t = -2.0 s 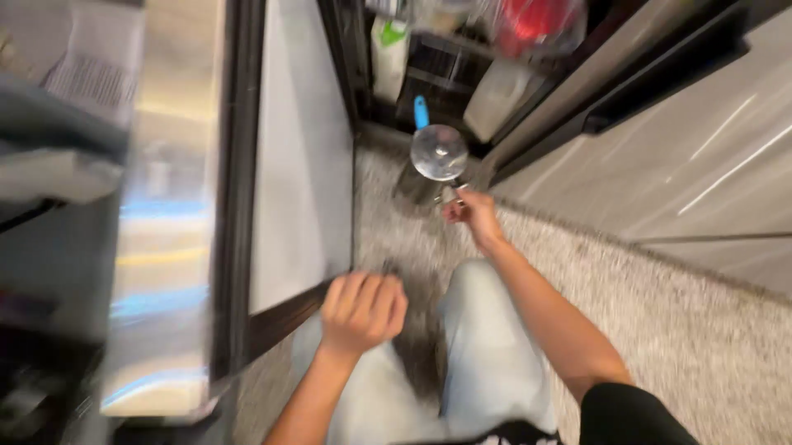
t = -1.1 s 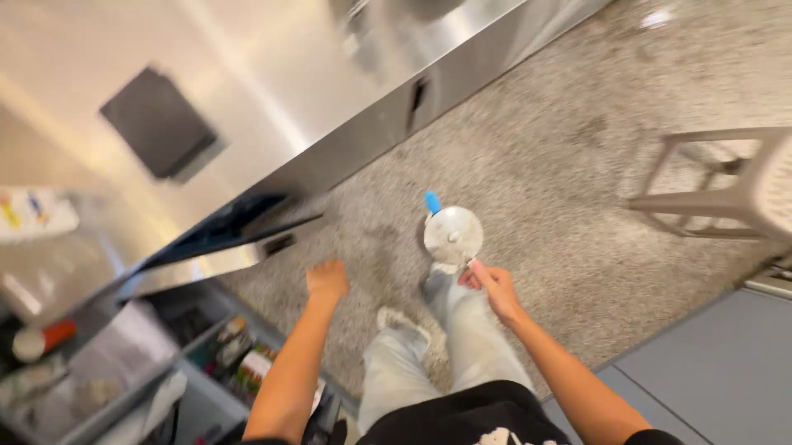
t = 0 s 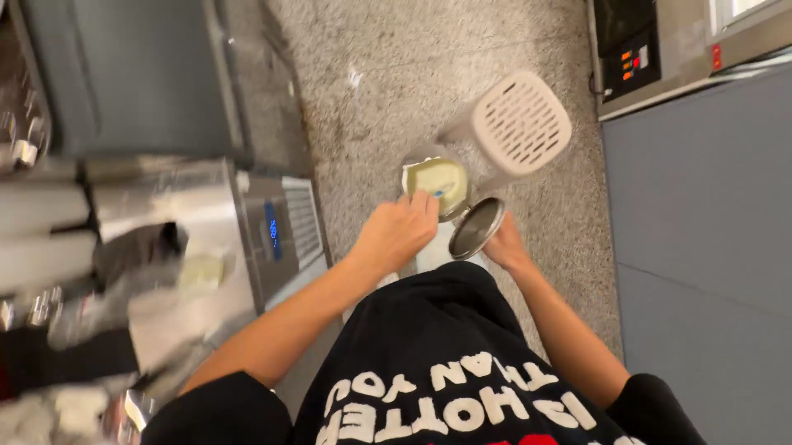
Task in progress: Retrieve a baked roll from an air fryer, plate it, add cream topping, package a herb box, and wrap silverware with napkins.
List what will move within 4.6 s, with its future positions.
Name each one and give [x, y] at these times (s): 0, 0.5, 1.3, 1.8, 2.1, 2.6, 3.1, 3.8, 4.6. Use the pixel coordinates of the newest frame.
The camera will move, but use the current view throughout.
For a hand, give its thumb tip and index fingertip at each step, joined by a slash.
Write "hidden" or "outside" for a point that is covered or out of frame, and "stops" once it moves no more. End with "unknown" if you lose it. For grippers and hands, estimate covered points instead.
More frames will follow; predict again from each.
steel pitcher with hinged lid: [438, 188] outside outside outside outside outside outside outside outside
blue-handled spatula: [437, 195] outside outside outside outside outside outside outside outside
left hand: [418, 220]/[420, 212] outside outside outside outside outside outside outside outside
right hand: [470, 228]/[468, 226] outside outside outside outside outside outside outside outside

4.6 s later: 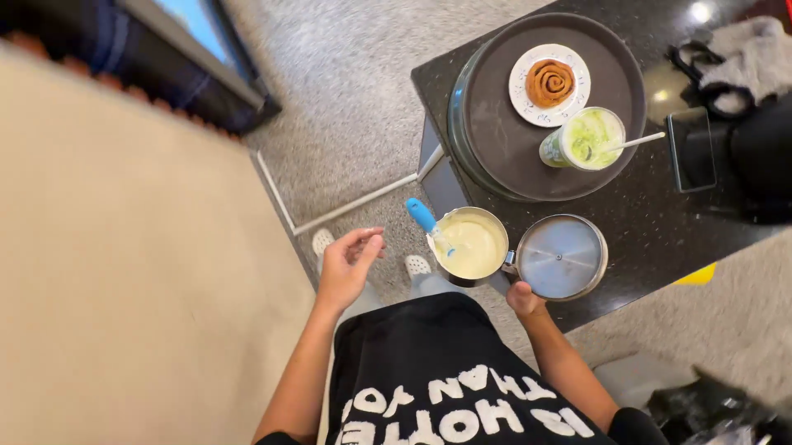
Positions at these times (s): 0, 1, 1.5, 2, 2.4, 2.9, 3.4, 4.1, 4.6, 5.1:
steel pitcher with hinged lid: [471, 245] [470, 169] [505, 78] [536, 51] [571, 46] [566, 56] stops
blue-handled spatula: [429, 226] [506, 66] [541, 5] [561, 0] outside outside outside outside outside outside
left hand: [377, 242]/[381, 232] [496, 53]/[499, 48] outside outside outside outside outside outside outside outside
right hand: [551, 275]/[557, 249] [424, 202]/[460, 222] [467, 59]/[482, 105] [521, 29]/[507, 66] [564, 22]/[547, 61] [560, 36]/[530, 36] [567, 41]/[538, 42] [566, 46]/[535, 40] stops

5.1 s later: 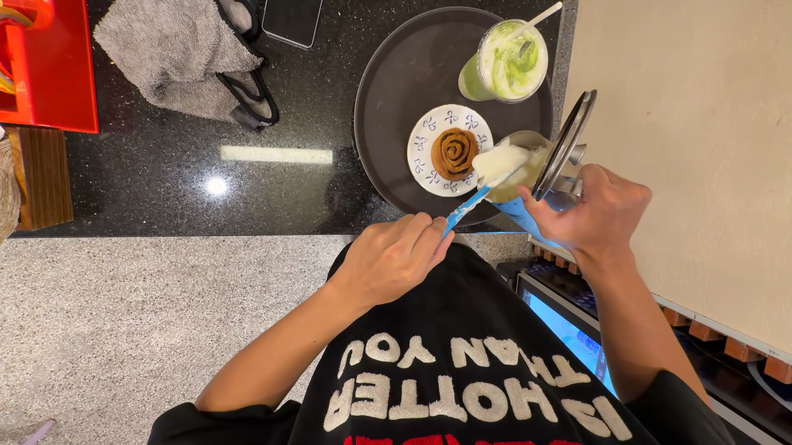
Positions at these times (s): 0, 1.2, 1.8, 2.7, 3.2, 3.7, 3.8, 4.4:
steel pitcher with hinged lid: [522, 176] [512, 171] [513, 170] [508, 173] [511, 171] [505, 170] stops
blue-handled spatula: [465, 210] [436, 205] [450, 210] [440, 209] [433, 208] [446, 214] [445, 212] [437, 211]
left hand: [449, 238]/[437, 223] [418, 236]/[404, 223] [431, 241]/[419, 227] [423, 242]/[409, 228] [415, 242]/[400, 233] [429, 251]/[416, 234] [429, 252]/[416, 234] [424, 247]/[409, 233]
right hand: [522, 189]/[585, 207] [514, 177]/[579, 199] [513, 178]/[579, 200] [506, 183]/[573, 202] [511, 180]/[576, 200] [504, 183]/[569, 199] stops

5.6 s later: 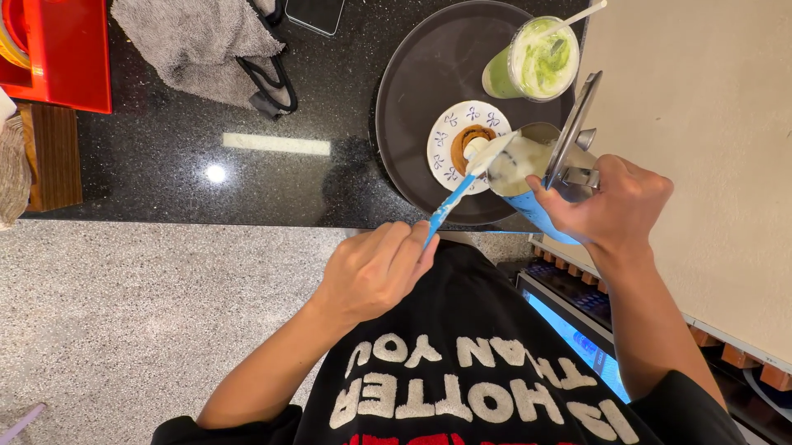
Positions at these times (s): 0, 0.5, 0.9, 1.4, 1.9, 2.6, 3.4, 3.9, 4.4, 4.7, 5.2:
steel pitcher with hinged lid: [535, 171] [532, 170] [542, 173] [556, 185] [567, 205] [636, 166] outside outside outside outside hidden
blue-handled spatula: [452, 200] [442, 200] [436, 201] [434, 191] [548, 230] [721, 184] outside outside outside outside hidden
left hand: [433, 239]/[420, 225] [421, 235]/[409, 223] [417, 234]/[406, 222] [395, 217]/[389, 208] [513, 247]/[510, 236] [731, 196]/[732, 165] outside outside outside outside unknown
right hand: [537, 178]/[603, 202] [535, 178]/[601, 202] [557, 185]/[621, 209] [590, 218]/[653, 196] [608, 258]/[674, 231] [712, 212]/[718, 165] outside outside outside outside outside

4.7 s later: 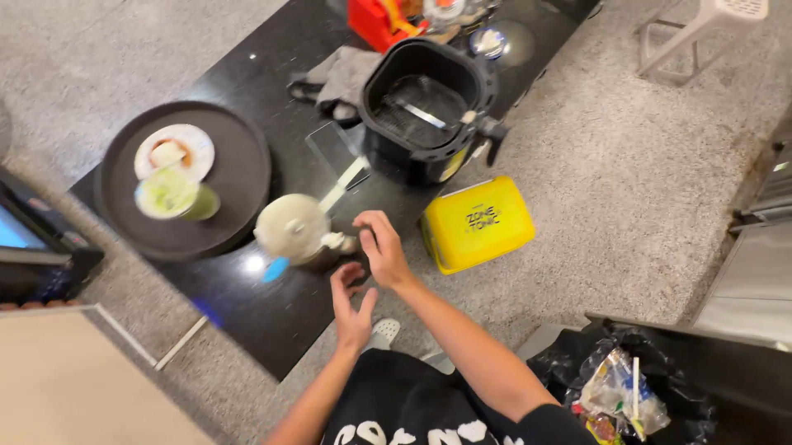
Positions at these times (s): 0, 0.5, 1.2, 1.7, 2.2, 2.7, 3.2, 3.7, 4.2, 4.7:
left hand: [376, 286]/[350, 261] [661, 140]/[685, 139] [606, 184]/[584, 182] [664, 61]/[658, 69] outside outside outside outside outside outside
right hand: [368, 230]/[365, 229] [706, 177]/[664, 187] [685, 137]/[666, 154] [712, 19]/[699, 40] outside outside outside outside outside outside

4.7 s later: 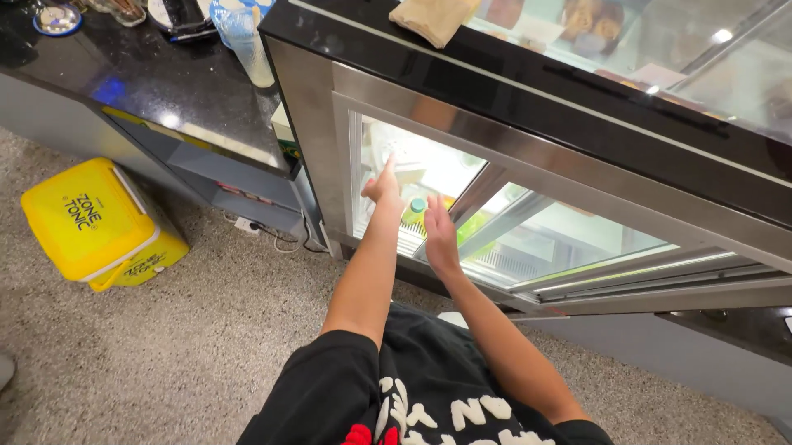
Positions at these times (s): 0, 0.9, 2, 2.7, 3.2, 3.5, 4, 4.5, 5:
lidded plastic herb box: [394, 155] [309, 311] [135, 93] [138, 52] [105, 25] [105, 28] [103, 30] [105, 30] [96, 20]
left hand: [393, 155]/[371, 180] [322, 352]/[224, 306] [151, 134]/[131, 82] [122, 53]/[135, 39] [124, 10]/[123, 20] [127, 8]/[123, 25] [124, 7]/[120, 25] [126, 11]/[122, 26] [115, 12]/outside
right hand: [429, 211]/[439, 194] [337, 348]/[321, 255] [132, 131]/[179, 70] [132, 92]/[192, 54] [131, 66]/[126, 53] [160, 87]/[168, 82] [113, 47]/[114, 39] [166, 59]/[164, 60] [178, 61]/[180, 64]

